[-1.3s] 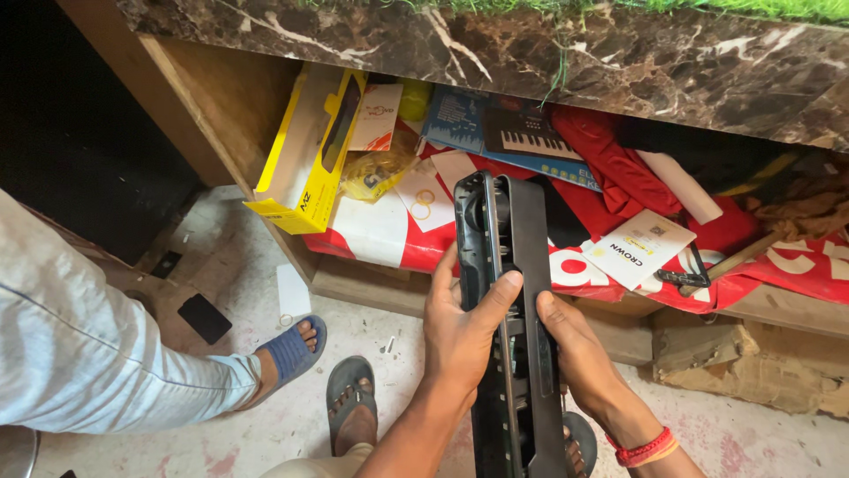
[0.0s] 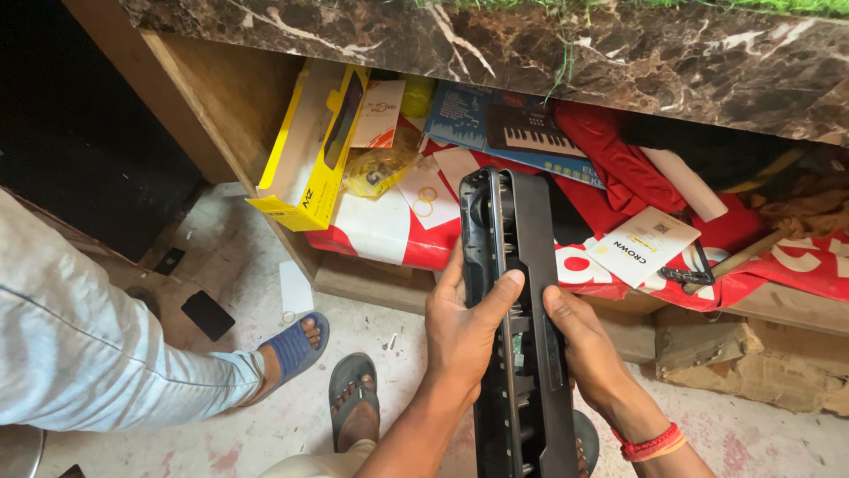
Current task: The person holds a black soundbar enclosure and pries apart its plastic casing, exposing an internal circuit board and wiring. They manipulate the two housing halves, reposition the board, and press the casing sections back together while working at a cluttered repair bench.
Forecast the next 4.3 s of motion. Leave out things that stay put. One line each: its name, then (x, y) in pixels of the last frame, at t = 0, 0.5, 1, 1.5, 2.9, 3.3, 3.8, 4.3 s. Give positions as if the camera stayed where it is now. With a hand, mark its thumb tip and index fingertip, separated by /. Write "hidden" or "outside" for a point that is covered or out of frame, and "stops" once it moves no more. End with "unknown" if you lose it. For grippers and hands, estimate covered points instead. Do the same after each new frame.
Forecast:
black soundbar enclosure: (519, 327) (521, 330) (522, 327) (516, 318) (524, 317) (528, 311) stops
left hand: (519, 277)/(494, 229) (519, 280)/(498, 233) (521, 274)/(499, 228) (508, 262)/(488, 227) (515, 280)/(488, 234) stops

